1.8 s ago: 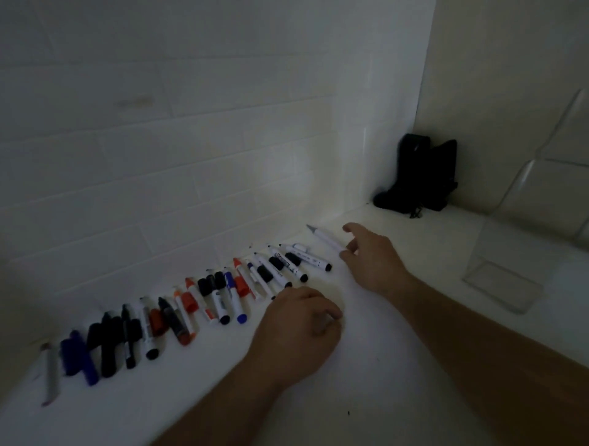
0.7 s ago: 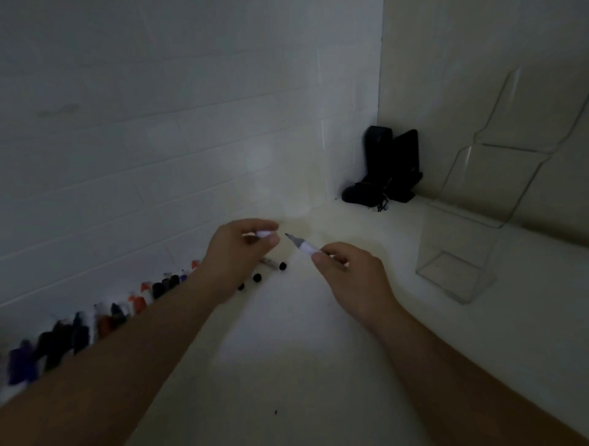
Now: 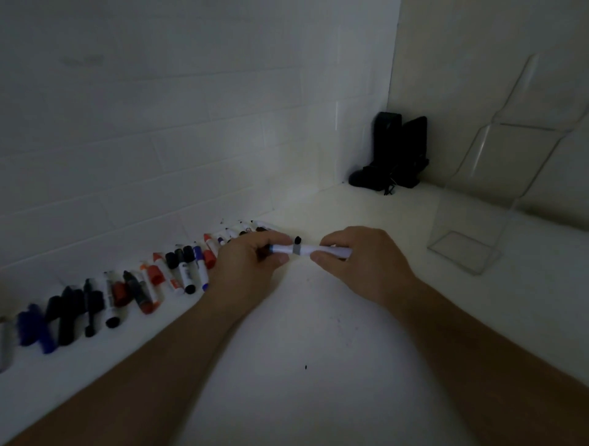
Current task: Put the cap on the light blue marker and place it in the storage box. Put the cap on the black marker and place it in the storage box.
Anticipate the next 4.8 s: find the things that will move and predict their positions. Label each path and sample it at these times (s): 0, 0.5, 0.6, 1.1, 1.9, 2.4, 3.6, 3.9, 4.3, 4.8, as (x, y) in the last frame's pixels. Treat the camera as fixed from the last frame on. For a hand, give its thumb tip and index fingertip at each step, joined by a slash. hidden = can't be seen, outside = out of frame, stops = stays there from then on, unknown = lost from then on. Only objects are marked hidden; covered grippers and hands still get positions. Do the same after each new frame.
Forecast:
clear plastic storage box: (509, 166) (509, 166) (509, 166) (509, 166) (514, 163) (447, 164) stops
light blue marker with white barrel: (324, 250) (325, 258) (322, 259) (309, 257) (469, 171) (409, 207) (410, 212) stops
white cap with light blue end: (280, 249) (293, 257) (291, 258) (297, 256) (470, 156) (415, 184) (418, 179) stops
black marker with white barrel: (278, 232) (278, 232) (278, 232) (278, 232) (278, 232) (278, 232) (326, 233) (324, 226) (331, 217) (321, 240)
black marker cap: (261, 230) (261, 230) (261, 230) (261, 230) (261, 230) (261, 230) hidden hidden (278, 213) (268, 242)
left hand: (282, 256)/(292, 241) (290, 254)/(295, 261) (288, 254)/(292, 262) (299, 252)/(304, 253) (320, 279)/(336, 263) (313, 278)/(329, 266) (274, 257)/(287, 253) (280, 232)/(281, 219) (288, 213)/(294, 208) (271, 249)/(277, 231)
right hand: (315, 247)/(324, 257) (317, 249)/(341, 268) (314, 253)/(330, 262) (309, 256)/(311, 247) (465, 165)/(465, 146) (401, 200)/(413, 173) (331, 234)/(330, 226) (331, 227)/(334, 247) (337, 222)/(335, 234) (309, 236)/(317, 250)

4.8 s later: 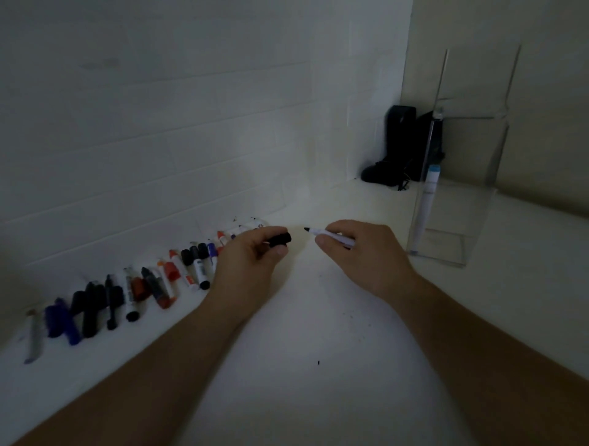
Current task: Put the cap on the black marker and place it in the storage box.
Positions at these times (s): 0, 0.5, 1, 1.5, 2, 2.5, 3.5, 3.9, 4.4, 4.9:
black marker with white barrel: (333, 237) (323, 250) (326, 256) (326, 269) (343, 211) (452, 181) (431, 223) stops
black marker cap: (280, 239) (290, 251) (297, 259) (297, 277) (325, 198) (463, 131) (440, 188) stops
black marker with white barrel: (268, 237) (268, 237) (268, 237) (268, 237) (268, 237) (268, 237) (268, 237) (307, 242) (324, 228) (325, 224)
black marker cap: (258, 234) (258, 234) (258, 234) (258, 234) (258, 234) (258, 234) (258, 234) (258, 234) (255, 224) (252, 212)
left hand: (283, 246)/(289, 228) (294, 260)/(297, 240) (286, 266)/(290, 259) (292, 289)/(289, 285) (298, 256)/(303, 247) (339, 301)/(346, 295) (273, 277)/(267, 294) (259, 258)/(265, 266) (262, 222)/(265, 211) (262, 207)/(274, 205)
right hand: (321, 233)/(329, 247) (309, 248)/(328, 267) (308, 256)/(309, 256) (304, 275)/(306, 267) (327, 209)/(325, 203) (459, 147)/(471, 115) (276, 248)/(267, 241) (311, 244)/(322, 243) (331, 236)/(325, 212) (336, 237)/(324, 221)

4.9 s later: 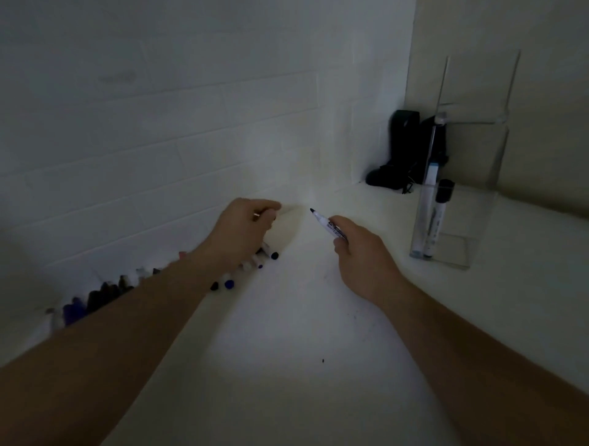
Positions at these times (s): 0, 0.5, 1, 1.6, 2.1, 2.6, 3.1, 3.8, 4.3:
clear plastic storage box: (467, 163) (467, 163) (467, 163) (467, 163) (467, 163) (467, 163) (463, 163) (395, 164) (396, 159)
black marker with white barrel: (329, 226) (314, 244) (310, 259) (320, 264) (317, 264) (379, 246) (443, 227) (381, 219) (381, 219)
black marker cap: (259, 214) (261, 241) (280, 258) (291, 271) (299, 264) (413, 137) (451, 189) (381, 184) (381, 184)
left hand: (269, 209)/(280, 207) (264, 250)/(269, 234) (284, 266)/(291, 245) (278, 276)/(283, 275) (287, 269)/(290, 269) (309, 289)/(324, 249) (309, 297)/(328, 295) (304, 292)/(319, 292) (237, 264)/(260, 249)
right hand: (340, 239)/(329, 223) (301, 236)/(321, 255) (296, 255)/(308, 265) (303, 266)/(302, 266) (296, 265)/(293, 258) (390, 152)/(393, 135) (472, 181)/(463, 177) (402, 207)/(379, 178) (304, 236)/(287, 225)

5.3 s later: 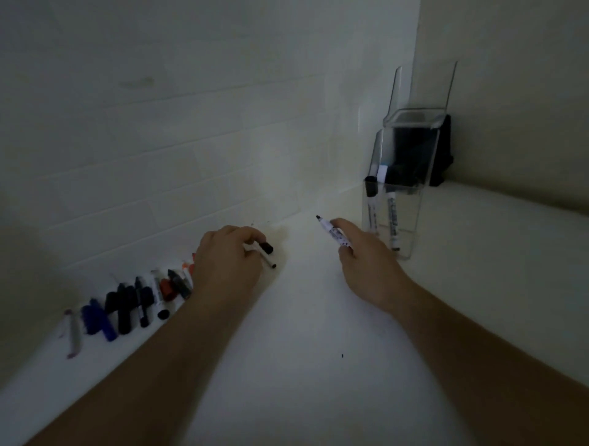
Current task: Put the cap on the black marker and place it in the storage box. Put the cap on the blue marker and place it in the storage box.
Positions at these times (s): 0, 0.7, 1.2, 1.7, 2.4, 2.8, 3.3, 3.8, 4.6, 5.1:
black marker with white barrel: (336, 234) (340, 232) (328, 252) (322, 261) (322, 265) (322, 269) (326, 245) (395, 187) (386, 222) (386, 222)
black marker cap: (265, 247) (269, 245) (276, 249) (288, 261) (293, 264) (291, 266) (305, 231) (396, 151) (389, 194) (389, 194)
thin white marker with blue band: (266, 258) (266, 258) (266, 258) (266, 258) (266, 258) (266, 258) (266, 258) (266, 258) (266, 258) (278, 241)
left hand: (244, 255)/(263, 243) (265, 244)/(274, 244) (279, 258)/(281, 245) (289, 268)/(295, 252) (287, 268)/(292, 262) (287, 270)/(291, 265) (285, 250)/(292, 232) (305, 280)/(317, 274) (266, 269)/(279, 262) (223, 257)/(243, 245)
right hand: (342, 244)/(328, 228) (339, 231)/(333, 241) (315, 248)/(329, 265) (311, 259)/(325, 276) (318, 269)/(318, 262) (309, 274)/(313, 270) (313, 239)/(310, 231) (396, 160)/(399, 153) (317, 228)/(303, 215) (295, 243)/(302, 247)

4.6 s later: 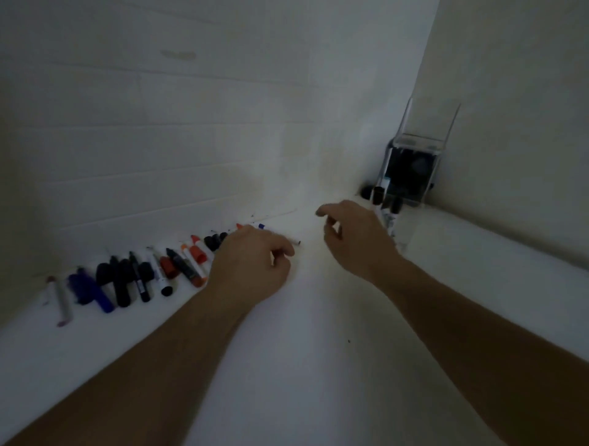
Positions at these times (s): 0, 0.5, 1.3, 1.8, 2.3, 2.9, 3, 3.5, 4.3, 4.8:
thin white marker with blue band: (281, 235) (285, 233) (331, 230) (328, 227) (326, 236) (322, 243) (322, 244) (322, 247) (434, 168) (400, 228)
small white marker cap: hidden hidden hidden hidden (277, 228) (293, 238) (294, 239) (296, 242) (440, 133) (415, 174)
left hand: (281, 256)/(292, 252) (235, 241)/(255, 232) (271, 244)/(251, 229) (291, 229)/(279, 221) (269, 231)/(282, 227) (284, 235)/(294, 234) (286, 237)/(296, 236) (289, 239)/(297, 239) (318, 262)/(326, 248) (319, 275)/(330, 272)
right hand: (330, 225)/(318, 211) (299, 238)/(305, 242) (340, 234)/(330, 235) (338, 234)/(330, 236) (322, 232)/(318, 237) (317, 238)/(312, 243) (316, 237)/(313, 244) (316, 241)/(309, 248) (436, 145)/(432, 145) (411, 197)/(396, 184)

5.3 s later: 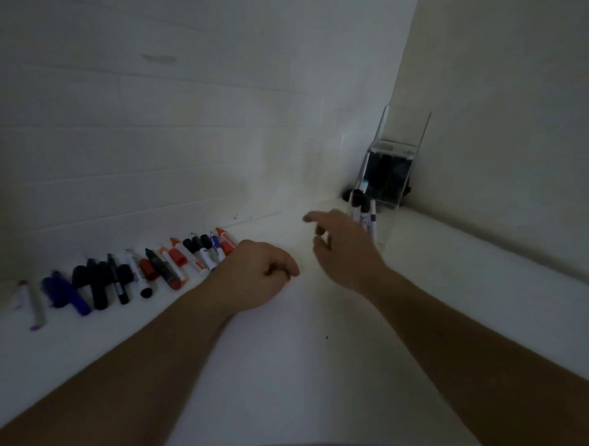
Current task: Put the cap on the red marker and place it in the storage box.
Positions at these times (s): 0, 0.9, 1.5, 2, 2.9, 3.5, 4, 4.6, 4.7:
red marker with white barrel: (226, 238) (296, 251) (309, 237) (307, 232) (305, 253) (309, 249) (387, 168) (371, 232) (371, 232)
red marker cap: (226, 247) (234, 244) (238, 242) (260, 234) (282, 250) (284, 246) (399, 142) (369, 205) (369, 205)
left hand: (280, 269)/(297, 273) (230, 242)/(224, 229) (247, 246)/(235, 237) (269, 239)/(269, 231) (281, 252)/(286, 252) (289, 249)/(290, 238) (302, 266)/(306, 253) (291, 263)/(298, 261) (284, 253)/(292, 251)
right hand: (318, 237)/(305, 215) (296, 258)/(303, 248) (319, 238)/(319, 250) (314, 231)/(308, 230) (297, 249)/(294, 252) (299, 246)/(295, 242) (390, 155)/(394, 148) (392, 216)/(385, 177) (386, 216)/(382, 177)

